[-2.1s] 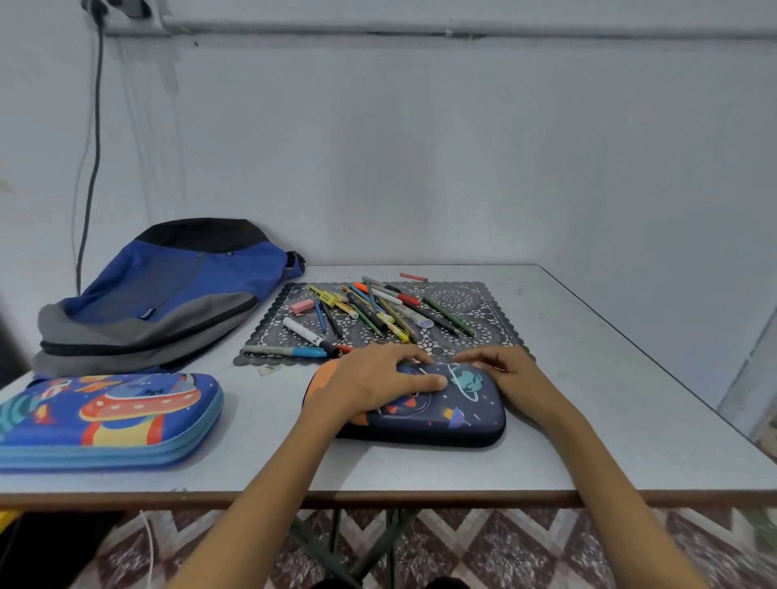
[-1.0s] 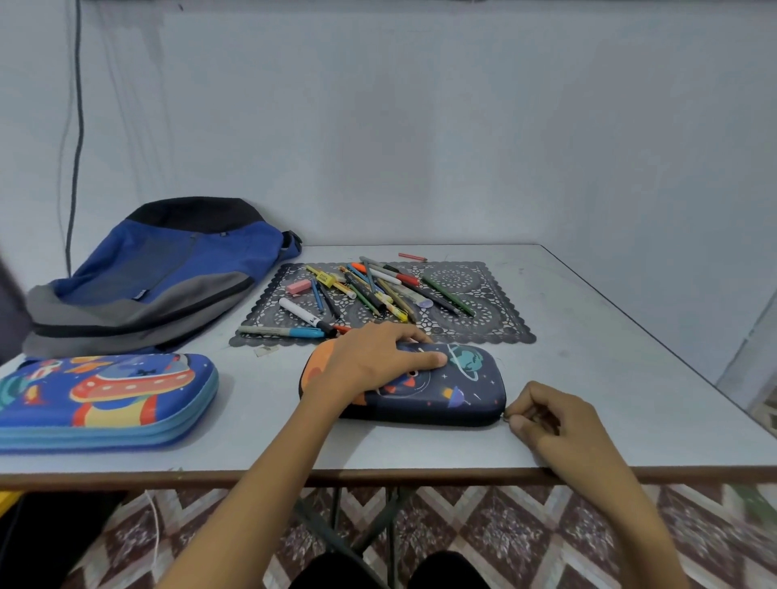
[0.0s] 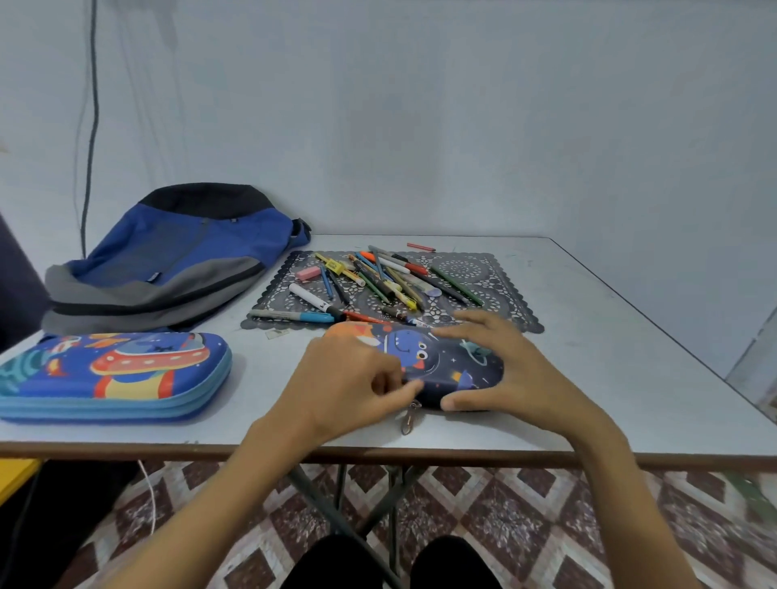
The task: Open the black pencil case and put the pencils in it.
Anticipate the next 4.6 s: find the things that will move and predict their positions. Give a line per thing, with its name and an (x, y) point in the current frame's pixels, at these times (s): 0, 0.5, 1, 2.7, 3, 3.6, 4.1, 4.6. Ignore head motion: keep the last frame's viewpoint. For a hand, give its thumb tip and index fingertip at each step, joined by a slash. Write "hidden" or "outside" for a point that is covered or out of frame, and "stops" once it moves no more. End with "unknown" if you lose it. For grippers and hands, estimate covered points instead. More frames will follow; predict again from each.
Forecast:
black pencil case: (413, 364) (402, 364) (398, 366) (397, 403) stops
left hand: (420, 379)/(386, 394) (378, 400)/(366, 401) (303, 335)/(294, 337) (328, 331)/(337, 341) (345, 355)/(331, 323) (332, 344)/(323, 357) (323, 341)/(322, 349) (320, 341)/(314, 352)
right hand: (438, 403)/(430, 332) (431, 408)/(415, 338) (435, 410)/(414, 345) (476, 343)/(461, 326) (468, 334)/(448, 319) (390, 314)/(392, 314) (366, 310)/(369, 310) (334, 308)/(347, 303)

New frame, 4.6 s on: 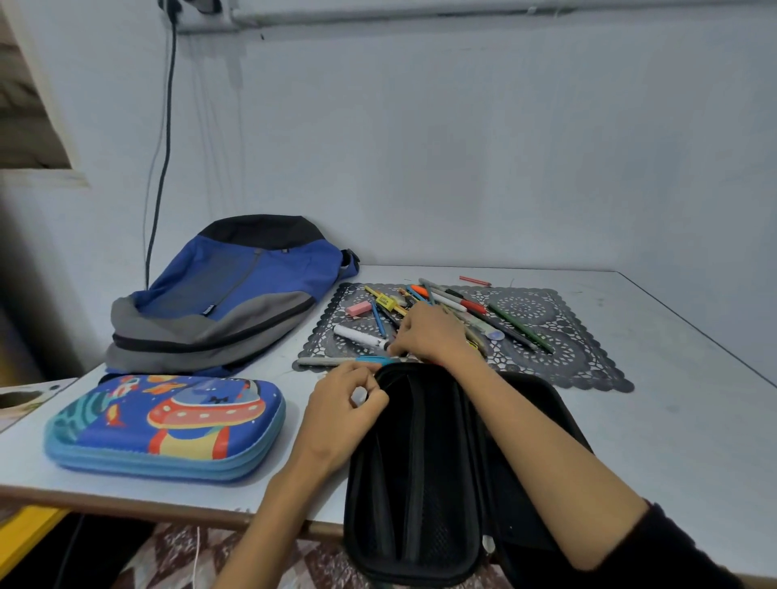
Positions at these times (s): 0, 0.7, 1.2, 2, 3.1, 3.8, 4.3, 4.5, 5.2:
white marker: (362, 338) (400, 436) (428, 494) (431, 486) (439, 491) stops
black pen: hidden hidden hidden hidden hidden (427, 308) (406, 377) (400, 430) (419, 471)
left hand: (381, 397)/(373, 407) (380, 394)/(372, 404) (377, 394)/(372, 405) (424, 434)/(423, 408) (379, 402)/(378, 397) (380, 398)/(374, 401) stops
right hand: (390, 352)/(403, 348) (386, 375)/(388, 370) (399, 424)/(407, 406) (411, 395)/(404, 380) (466, 332)/(464, 336) (455, 307)/(459, 309) (404, 312)/(399, 313) (390, 369)/(390, 371) (398, 432)/(402, 415)

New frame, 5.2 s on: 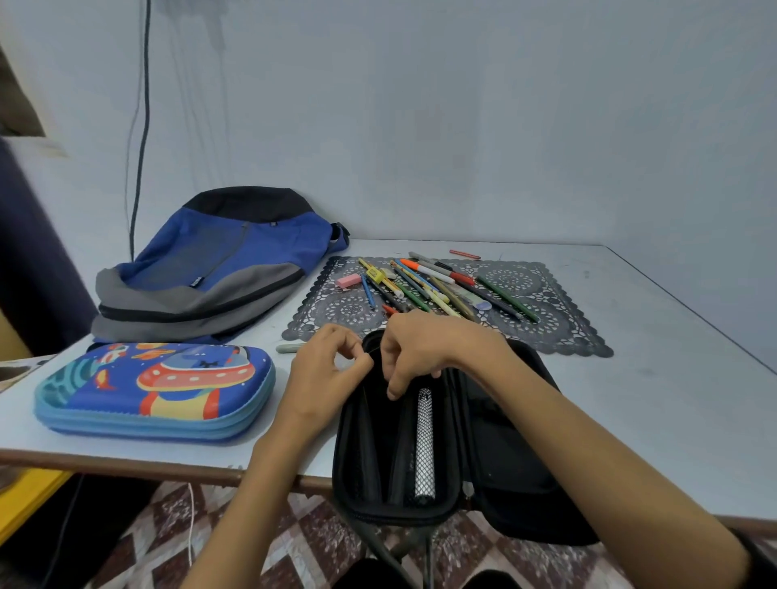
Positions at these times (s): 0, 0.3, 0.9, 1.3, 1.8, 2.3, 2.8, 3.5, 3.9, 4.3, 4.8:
yellow patterned pencil: hidden hidden hidden hidden hidden (460, 269) (398, 367) (368, 415) (364, 424) stops
left hand: (367, 360)/(361, 362) (366, 359)/(361, 362) (366, 357)/(361, 363) (367, 357)/(361, 365) (369, 357)/(361, 365) (370, 356)/(361, 369) (369, 352)/(361, 364) (369, 344)/(364, 356) (372, 348)/(367, 358) stops
right hand: (387, 395)/(391, 379) (392, 393)/(389, 382) (446, 294)/(437, 293) (451, 321)/(463, 316) (463, 302)/(447, 301) (468, 262)/(464, 255) (416, 293)/(418, 284) (384, 366)/(390, 340) (376, 386)/(379, 343) (428, 295)/(426, 303) (398, 301)/(392, 293)

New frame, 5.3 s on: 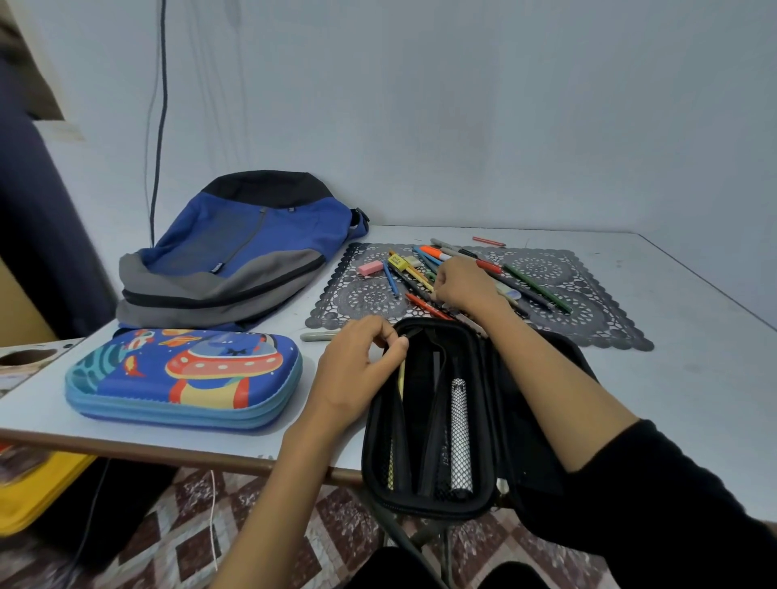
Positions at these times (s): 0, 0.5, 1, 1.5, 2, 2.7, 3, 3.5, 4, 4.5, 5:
yellow pencil with white tip: (439, 295) (438, 246) (437, 322) (414, 394) (405, 401) (401, 400) stops
plain yellow pencil: hidden hidden hidden hidden hidden hidden hidden (488, 284) (499, 263) (415, 380) (410, 408)
right hand: (444, 292)/(440, 293) (466, 209)/(472, 193) (442, 251)/(446, 243) (425, 347)/(418, 332) (411, 366)/(402, 320) (404, 374)/(396, 322) (424, 317)/(414, 289) (516, 299)/(514, 303) (519, 237)/(517, 222) (422, 318)/(421, 311) (410, 335)/(412, 340)

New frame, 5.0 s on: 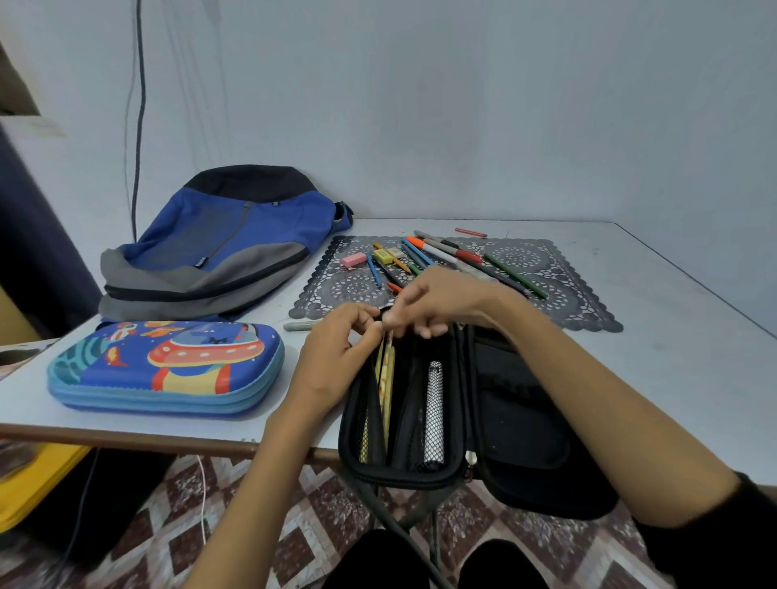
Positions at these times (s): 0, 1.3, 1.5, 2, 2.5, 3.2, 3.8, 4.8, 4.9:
green pencil: hidden (405, 275) (404, 288) (386, 366) (383, 384) stops
dark green pencil: (515, 276) (515, 276) (515, 276) (515, 276) (515, 276) (504, 269) (426, 277) (394, 407) (394, 407)
right hand: (389, 322)/(391, 327) (426, 244)/(424, 245) (429, 257)/(429, 253) (394, 333)/(395, 325) (389, 335)/(397, 329) (512, 268)/(516, 273) (426, 265)/(423, 228) (466, 251)/(469, 258) (474, 246)/(484, 255)

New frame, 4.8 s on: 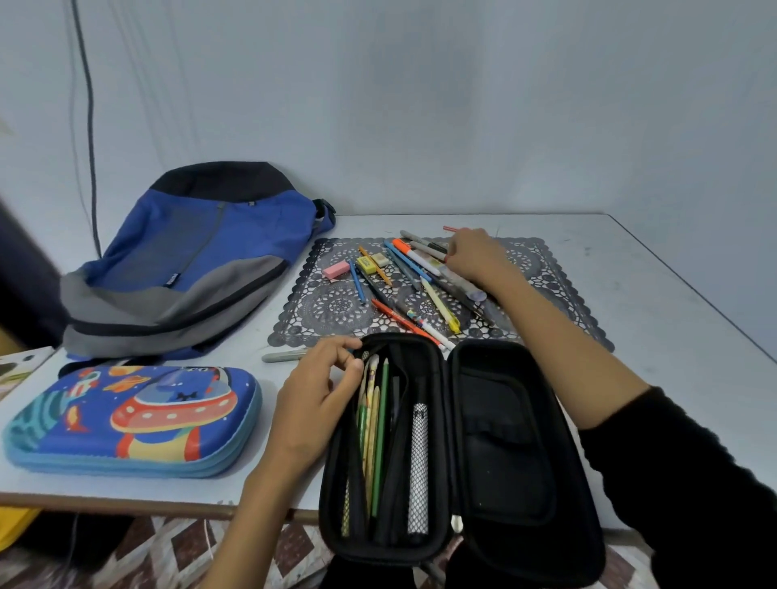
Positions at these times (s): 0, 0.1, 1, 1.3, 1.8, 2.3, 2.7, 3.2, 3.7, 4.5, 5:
black pencil case: (452, 454) (453, 451) (443, 397) (444, 405) (451, 444) stops
short red pencil: (454, 230) (454, 230) (457, 229) (462, 231) (402, 256) (370, 431) (368, 457) stops
short orange pencil: (375, 265) (375, 265) (375, 265) (375, 265) (375, 265) (375, 265) (375, 265) (375, 265) (392, 271) (388, 396) (389, 423)
right hand: (453, 260)/(456, 267) (462, 253)/(472, 263) (474, 231)/(467, 231) (482, 229)/(473, 229) (421, 251)/(417, 244) (367, 390)/(358, 386) (372, 432)/(359, 415) (406, 280)/(384, 279) (413, 279)/(402, 279) (376, 348)/(382, 340) (368, 405)/(384, 390)

